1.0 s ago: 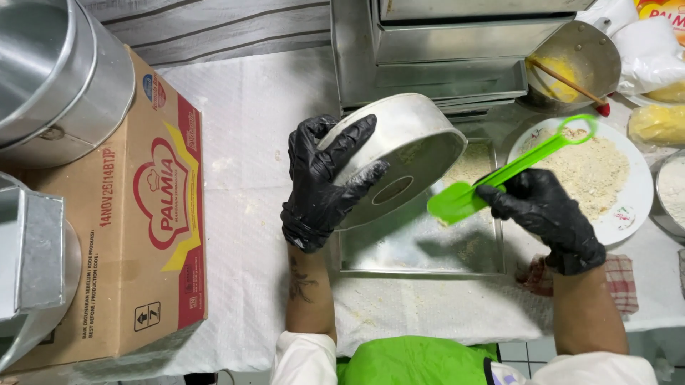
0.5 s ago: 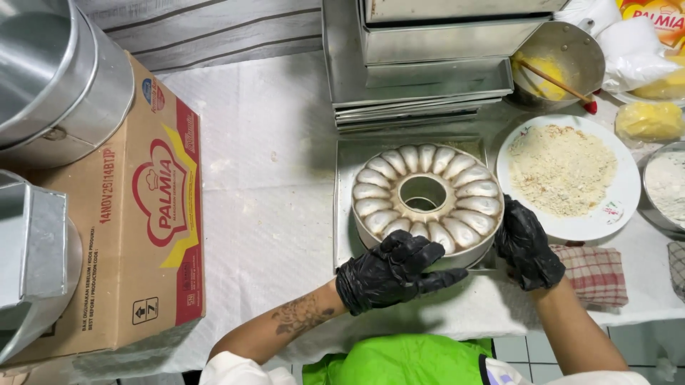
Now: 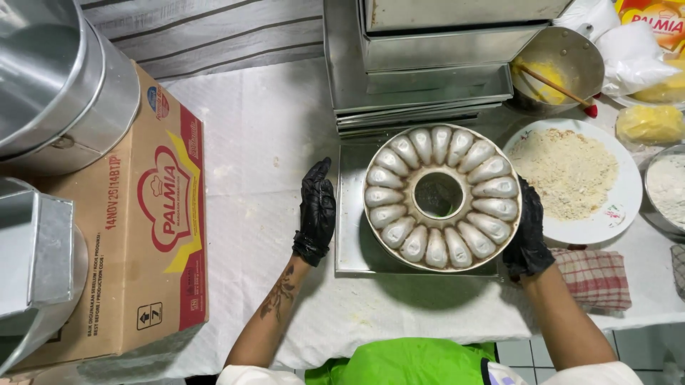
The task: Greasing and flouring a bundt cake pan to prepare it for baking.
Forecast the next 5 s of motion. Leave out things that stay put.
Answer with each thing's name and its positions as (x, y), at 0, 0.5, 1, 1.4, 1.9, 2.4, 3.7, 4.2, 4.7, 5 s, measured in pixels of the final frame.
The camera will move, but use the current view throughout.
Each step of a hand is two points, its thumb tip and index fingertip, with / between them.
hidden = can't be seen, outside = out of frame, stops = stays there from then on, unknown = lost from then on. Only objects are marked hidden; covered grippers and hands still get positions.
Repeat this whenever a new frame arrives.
fluted metal bundt pan: (441, 198) (429, 198) (419, 203) (384, 197) (393, 204) (382, 193) (386, 154) (319, 171) (365, 200) (372, 202)
left hand: (329, 179)/(328, 160) (340, 199)/(336, 182) (321, 169)/(340, 170) (323, 184)/(320, 146) (337, 187)/(333, 146) (329, 192)/(317, 149) (358, 205)/(316, 169) (257, 181)/(232, 157) (314, 167)/(311, 143) (326, 160)/(328, 141)
right hand: (475, 198)/(484, 177) (482, 179)/(483, 163) (494, 218)/(493, 210) (430, 254)/(426, 246) (473, 199)/(473, 177) (427, 180)/(424, 157) (386, 234)/(369, 218) (433, 188)/(436, 181) (446, 199)/(452, 186) (451, 211)/(463, 191)

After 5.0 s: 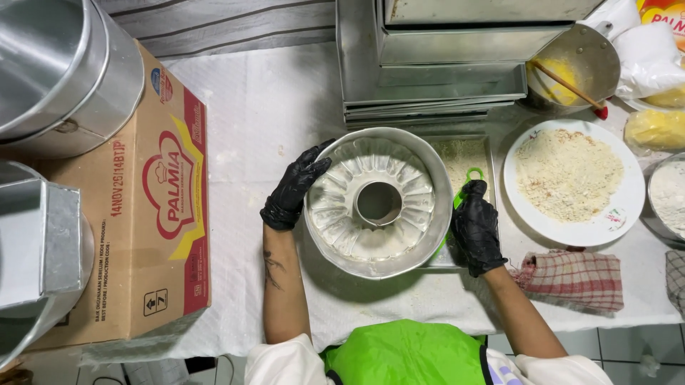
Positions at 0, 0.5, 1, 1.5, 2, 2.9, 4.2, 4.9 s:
fluted metal bundt pan: (378, 203) (380, 204) (397, 202) (398, 199) (389, 188) (388, 181) (393, 171) (389, 167)
green plastic spatula: (456, 205) (529, 181) (439, 174) (455, 171) (428, 200) (448, 179) (456, 183) (469, 192)
left hand: (334, 159)/(336, 140) (335, 164)/(338, 138) (373, 164)/(371, 139) (374, 163)/(370, 134) (366, 163)/(363, 129) (359, 166)/(356, 132) (357, 162)/(360, 121) (337, 165)/(338, 131)
right hand: (453, 212)/(467, 193) (517, 176)/(523, 166) (424, 176)/(433, 166) (433, 179)/(436, 172) (429, 203)/(422, 189) (443, 171)/(450, 171) (418, 167)/(432, 160) (441, 181)/(448, 177)

